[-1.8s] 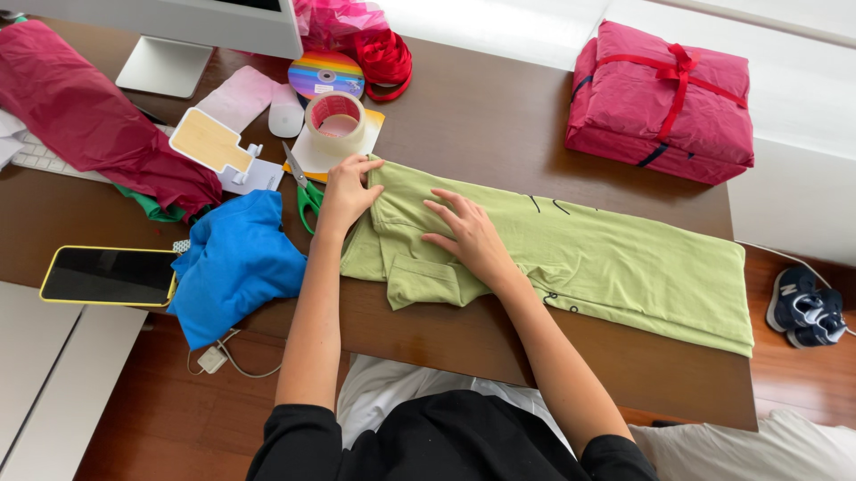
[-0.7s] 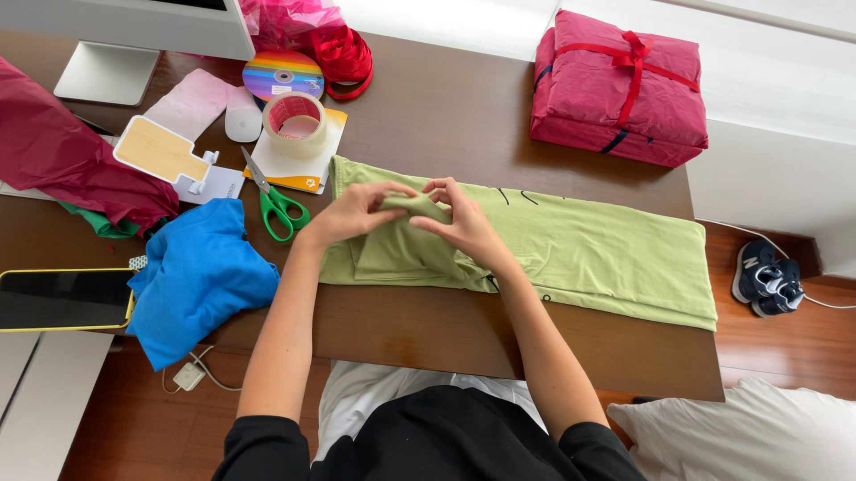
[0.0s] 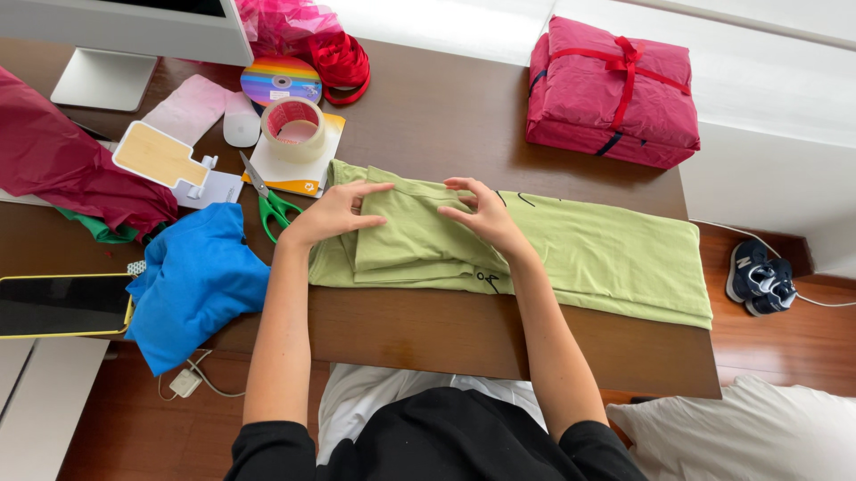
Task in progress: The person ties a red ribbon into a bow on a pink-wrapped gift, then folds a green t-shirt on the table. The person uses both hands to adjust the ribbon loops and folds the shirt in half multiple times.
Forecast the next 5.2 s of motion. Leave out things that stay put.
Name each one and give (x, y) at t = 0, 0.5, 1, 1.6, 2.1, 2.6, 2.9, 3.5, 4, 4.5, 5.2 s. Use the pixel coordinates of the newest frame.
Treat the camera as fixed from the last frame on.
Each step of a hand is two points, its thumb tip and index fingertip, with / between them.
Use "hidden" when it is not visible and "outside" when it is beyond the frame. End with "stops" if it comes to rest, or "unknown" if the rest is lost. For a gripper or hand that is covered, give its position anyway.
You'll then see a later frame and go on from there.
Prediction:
green t-shirt: (530, 240) (532, 241) (507, 244) (530, 248) (504, 251) (489, 250) (497, 250) (466, 243) (443, 233) (444, 227) (482, 249)
left hand: (384, 223)/(394, 179) (380, 232)/(384, 178) (366, 205)/(371, 173) (422, 229)/(431, 196) (429, 246)/(440, 208) (423, 247)/(437, 208) (427, 246)/(439, 209) (405, 197)/(426, 191) (400, 203)/(402, 188) (444, 180)/(445, 143) (493, 226)/(487, 184)
right hand: (440, 209)/(446, 182) (451, 204)/(450, 182) (381, 255)/(379, 209) (424, 234)/(422, 208) (594, 245)/(613, 216) (675, 247)/(668, 261) (685, 252)/(675, 261) (505, 195)/(529, 165) (506, 240)/(533, 205) (564, 247)/(569, 238) (543, 304)/(554, 292)

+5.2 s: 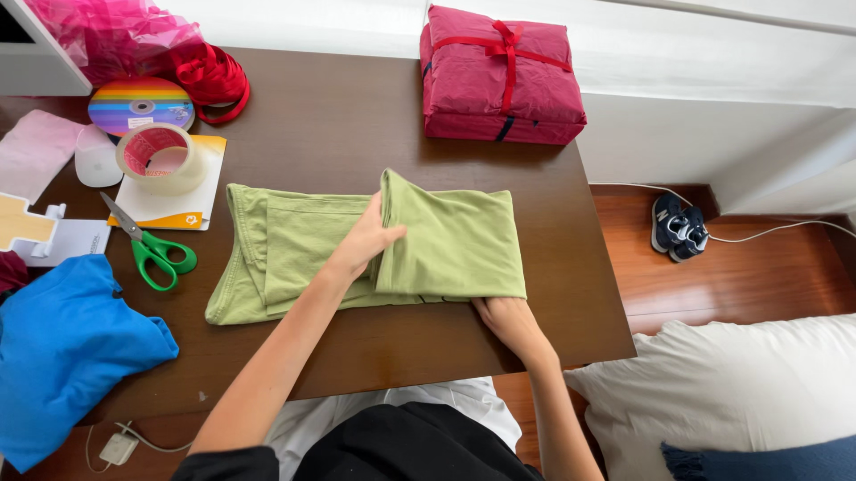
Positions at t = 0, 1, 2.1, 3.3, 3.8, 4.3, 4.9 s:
green t-shirt: (401, 251) (418, 239) (357, 227) (372, 219) (370, 226) (366, 166) (367, 164)
left hand: (406, 228)/(396, 185) (406, 246)/(402, 212) (313, 239)/(283, 204) (304, 164)/(300, 158) (318, 209)/(317, 214) (305, 181)/(299, 183) (309, 196)/(302, 196)
right hand: (469, 296)/(480, 282) (538, 200)/(527, 186) (384, 243)/(381, 204) (410, 181)/(422, 180) (406, 207)/(415, 199) (422, 175)/(420, 178) (409, 190)/(413, 193)

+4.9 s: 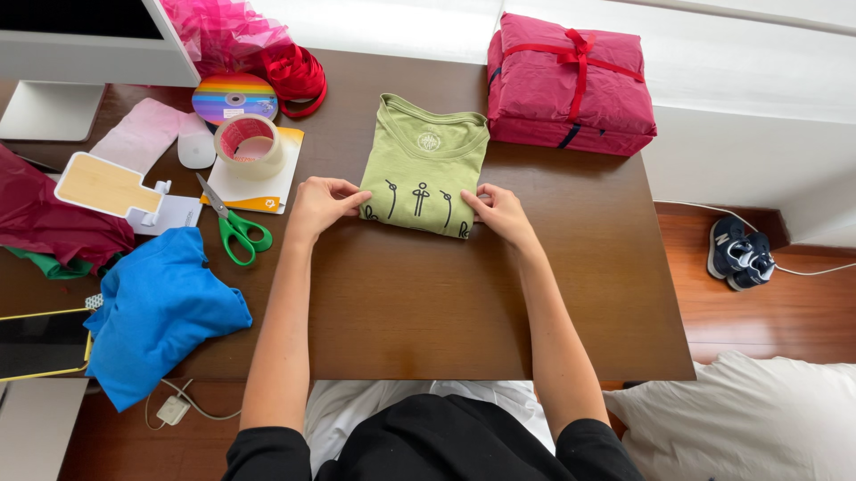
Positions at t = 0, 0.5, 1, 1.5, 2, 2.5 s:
green t-shirt: (424, 168) (419, 171) (417, 172) (414, 182) (414, 185) (404, 175)
left hand: (369, 196)/(361, 195) (358, 208)/(350, 205) (355, 216)/(349, 211) (355, 247)/(358, 222) (349, 183)/(345, 175) (373, 197)/(347, 146)
right hand: (463, 195)/(465, 199) (457, 224)/(462, 213) (463, 236)/(468, 224) (471, 241)/(475, 227) (475, 195)/(480, 186) (439, 199)/(468, 163)

